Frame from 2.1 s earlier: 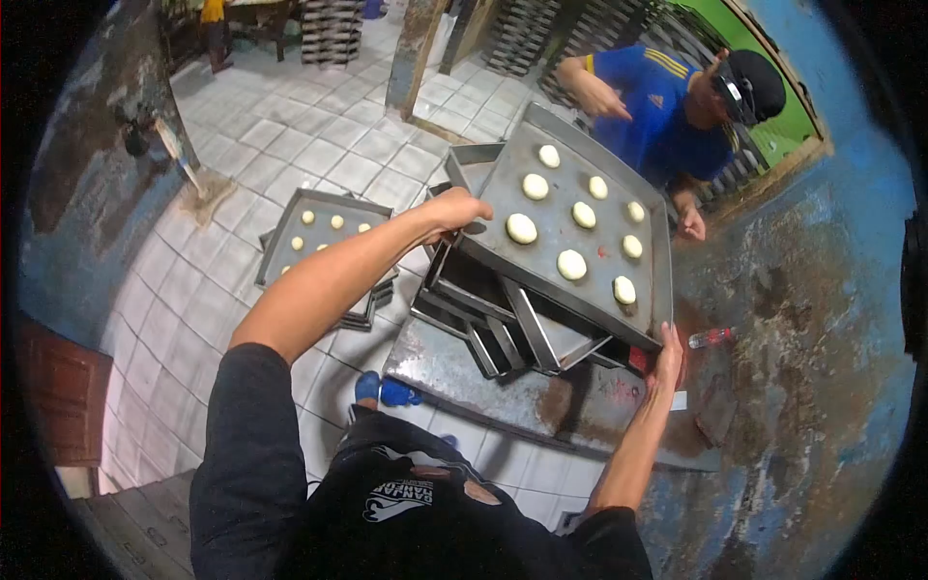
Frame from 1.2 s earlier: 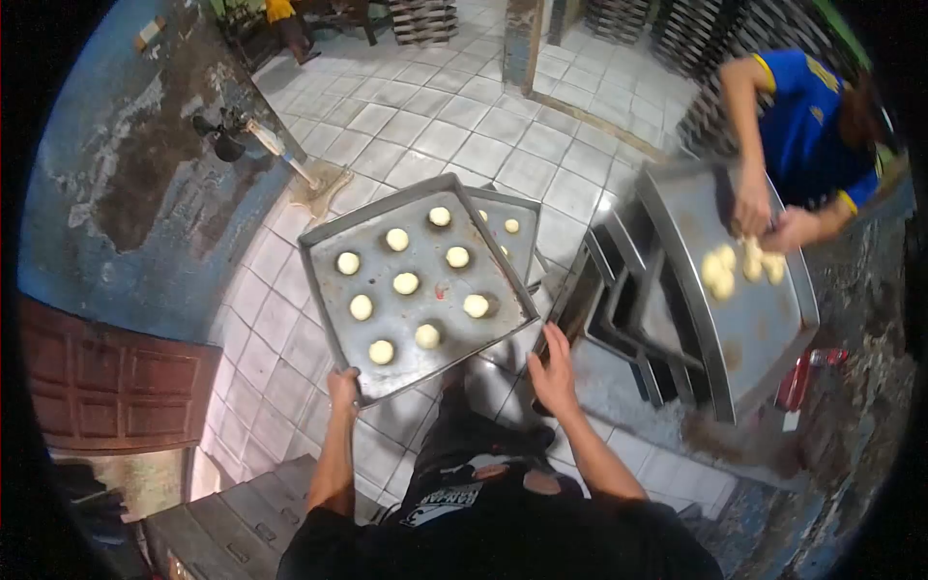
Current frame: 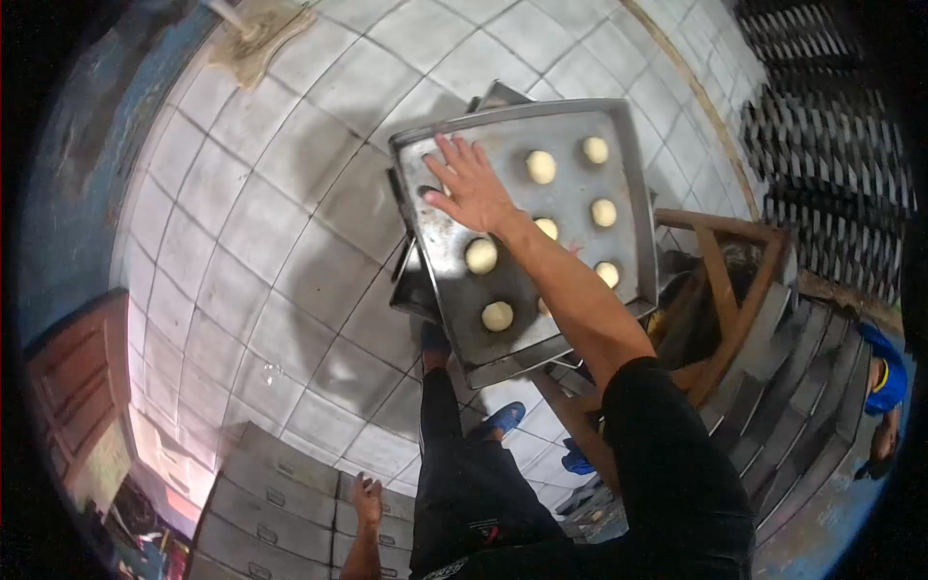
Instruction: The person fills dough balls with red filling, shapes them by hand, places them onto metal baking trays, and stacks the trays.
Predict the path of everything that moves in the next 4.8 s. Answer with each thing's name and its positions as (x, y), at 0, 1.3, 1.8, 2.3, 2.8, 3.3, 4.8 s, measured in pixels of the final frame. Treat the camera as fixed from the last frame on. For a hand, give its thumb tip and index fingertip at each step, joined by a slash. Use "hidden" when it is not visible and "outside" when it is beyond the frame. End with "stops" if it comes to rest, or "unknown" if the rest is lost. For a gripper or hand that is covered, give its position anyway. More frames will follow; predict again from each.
dough ball: hidden hidden (818, 445) (818, 445) (797, 535) (737, 542) (757, 471)
metal spoon: hidden hidden hidden hidden hidden (746, 539) (748, 447)
left hand: (377, 481)/(361, 469) (487, 477)/(473, 461) outside (764, 553)/(780, 542) (776, 554)/(786, 544) (746, 541)/(739, 541) (755, 477)/(765, 462)
right hand: (437, 180)/(442, 145) (553, 546)/(554, 535) (699, 576)/(695, 575) (819, 466)/(812, 468) (793, 542)/(803, 531) (735, 547)/(738, 541) (750, 457)/(748, 453)

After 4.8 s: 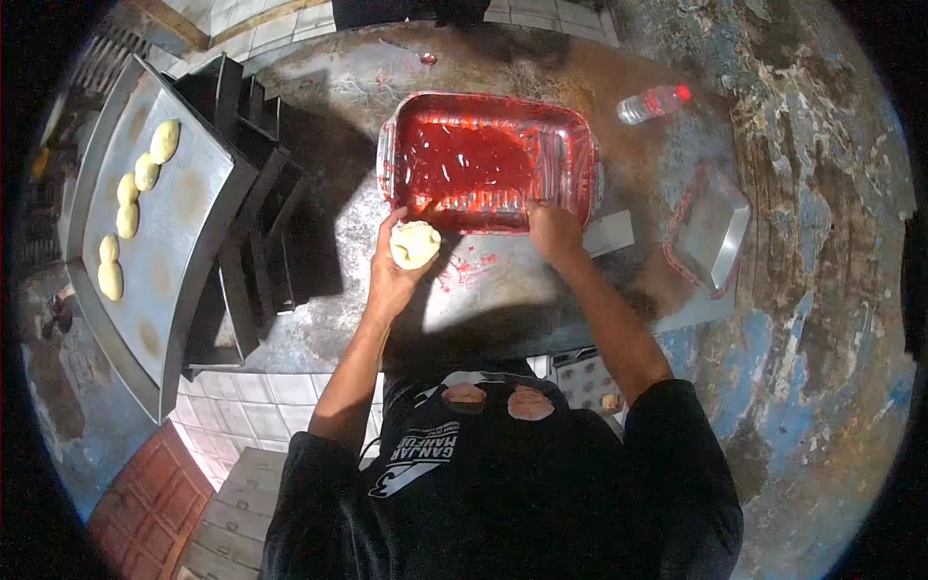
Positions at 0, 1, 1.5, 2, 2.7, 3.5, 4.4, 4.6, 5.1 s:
dough ball: (415, 244) (472, 305) (473, 400) (411, 444) (406, 445) (404, 457) (178, 438) (129, 350) (142, 340)
dough ball: (165, 139) (165, 139) (165, 139) (165, 139) (165, 139) (165, 139) (165, 139) (165, 139) (152, 215)
metal spoon: (532, 200) (511, 302) (499, 293) stops
left hand: (436, 257)/(406, 213) (480, 327)/(474, 293) (495, 406)/(480, 382) (441, 464)/(433, 440) (422, 455)/(418, 429) (419, 470)/(390, 437) (166, 479)/(140, 454) (161, 470)/(144, 453) (158, 456)/(145, 444)
right hand: (532, 214)/(533, 210) (518, 318)/(521, 292) (500, 418)/(494, 401) (442, 459)/(434, 449) (411, 468)/(403, 451) (401, 471)/(370, 454) (157, 457)/(161, 445) (131, 377)/(119, 358) (84, 324)/(94, 302)

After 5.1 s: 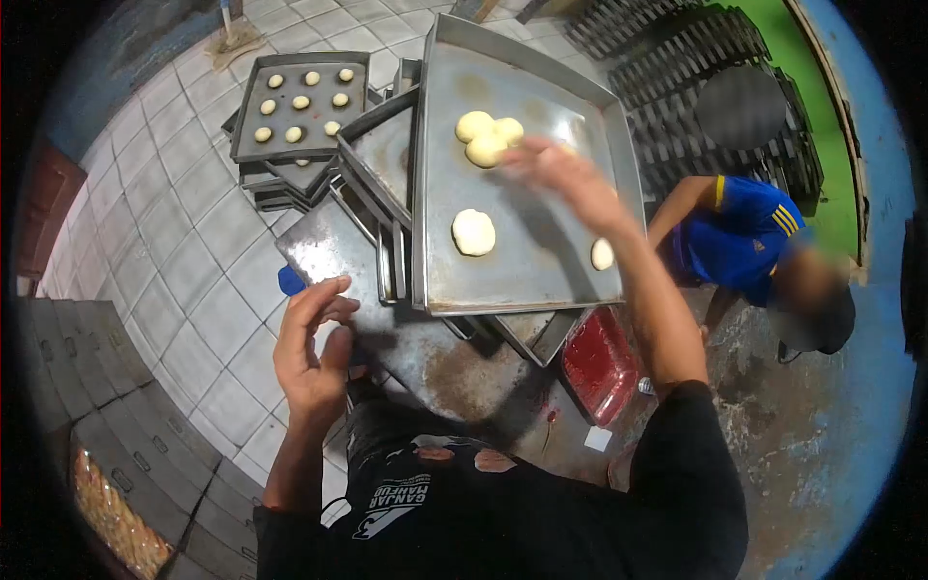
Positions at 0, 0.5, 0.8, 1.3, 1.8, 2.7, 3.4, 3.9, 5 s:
dough ball: (611, 248) (615, 309) (594, 448) (541, 484) (568, 431) (572, 373) (575, 444) (586, 485) (561, 436)
metal spoon: (550, 429) (550, 429) (550, 429) (550, 429) (553, 423) (580, 388) (564, 403) (553, 413) (553, 413)
left hand: (338, 324)/(332, 282) (587, 378)/(587, 339) (614, 439)/(609, 442) (543, 490)/(542, 477) (579, 449)/(588, 424) (585, 383)/(585, 365) (581, 463)/(587, 440) (605, 501)/(607, 484) (590, 441)/(592, 408)
right hand: (547, 161)/(520, 149) (634, 322)/(654, 301) (609, 466)/(614, 455) (567, 503)/(568, 496) (564, 440)/(564, 435) (598, 407)/(593, 400) (593, 466)/(605, 450) (604, 496)/(611, 479) (594, 436)/(567, 435)

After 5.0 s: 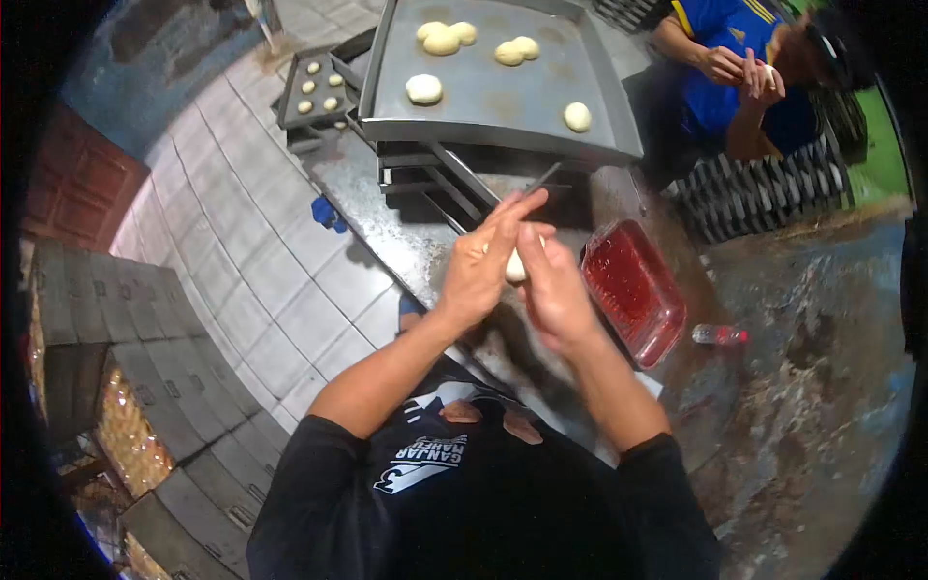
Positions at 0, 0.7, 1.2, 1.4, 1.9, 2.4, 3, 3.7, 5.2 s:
dough ball: (515, 265) (487, 98) (496, 91) stops
dough ball: (463, 33) (463, 33) (509, 11) (521, 138) (589, 408) (555, 379) (596, 293) (607, 309) (544, 404)
metal spoon: (580, 340) (580, 340) (580, 340) (580, 340) (580, 340) (583, 349) (631, 312) (610, 331) (594, 403)
left hand: (517, 223)/(538, 211) (334, 87)/(331, 61) (398, 71)/(404, 51) (503, 118)/(513, 114) (603, 389)/(601, 384) (566, 404)/(577, 369) (606, 312)/(611, 268) (612, 317)/(610, 296) (571, 417)/(570, 406)
right hand: (528, 225)/(500, 235) (463, 71)/(457, 60) (503, 9)/outside (530, 141)/(542, 117) (608, 421)/(610, 404) (591, 369)/(596, 364) (634, 320)/(634, 317) (616, 348)/(616, 337) (565, 414)/(591, 402)

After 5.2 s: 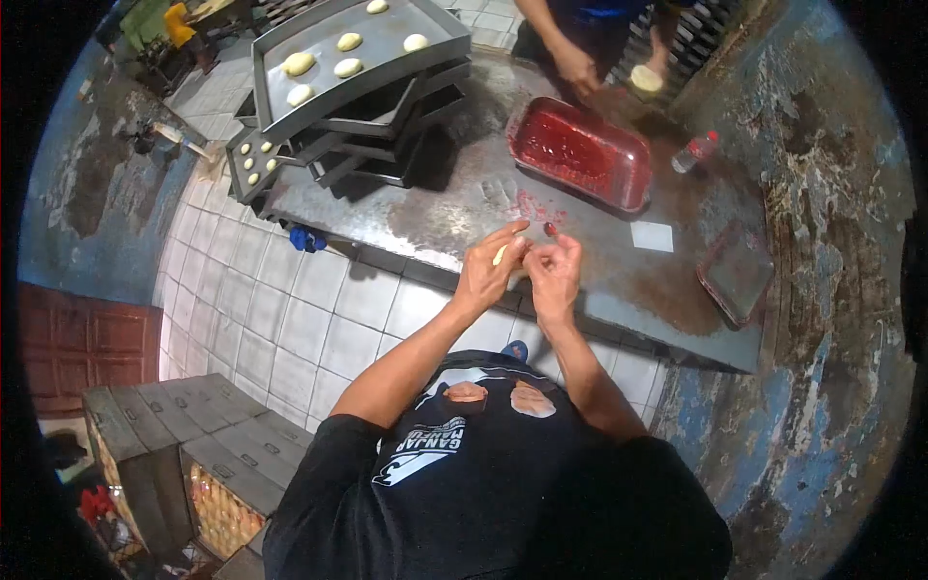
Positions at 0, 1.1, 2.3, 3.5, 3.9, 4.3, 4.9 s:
dough ball: (502, 254) (482, 221) (276, 26) (289, 47) stops
dough ball: (296, 61) (296, 61) (296, 61) (293, 56) (466, 177) (526, 266) (501, 188)
metal spoon: (551, 231) (551, 231) (551, 231) (551, 231) (551, 231) (551, 231) (555, 199)
left hand: (521, 244)/(524, 240) (500, 226)/(491, 181) (224, 116)/(218, 108) (258, 91)/(263, 78) (447, 144)/(460, 165) (522, 278)/(523, 265) (516, 199)/(513, 176)
right hand: (527, 253)/(550, 234) (501, 211)/(501, 177) (264, 32)/(272, 30) (302, 53)/(308, 46) (465, 190)/(474, 177) (541, 263)/(545, 249) (561, 213)/(561, 211)

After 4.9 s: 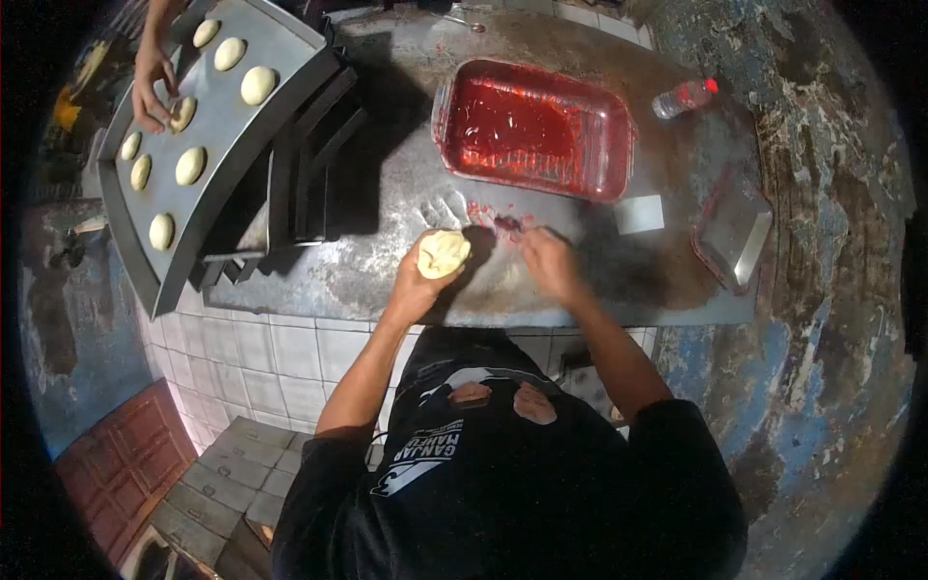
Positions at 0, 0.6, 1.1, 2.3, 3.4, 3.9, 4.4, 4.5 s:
dough ball: (442, 254) (415, 190) (487, 187) (558, 391) (276, 388) (123, 103) hidden hidden
metal spoon: (515, 228) (511, 163) (502, 213) (522, 230) (522, 230) hidden hidden hidden
left hand: (465, 271)/(454, 234) (434, 195)/(420, 167) (485, 193)/(474, 169) (596, 405)/(592, 370) (250, 395)/(251, 323) (140, 369)/(136, 352) (149, 360)/(143, 347) (141, 361)/(132, 348)
right hand: (526, 246)/(526, 238) (518, 160)/(524, 163) (516, 234)/(506, 211) (591, 383)/(598, 343) (262, 385)/(264, 361) (119, 113)/(120, 83) (121, 111)/(124, 108) (139, 107)/(151, 94)

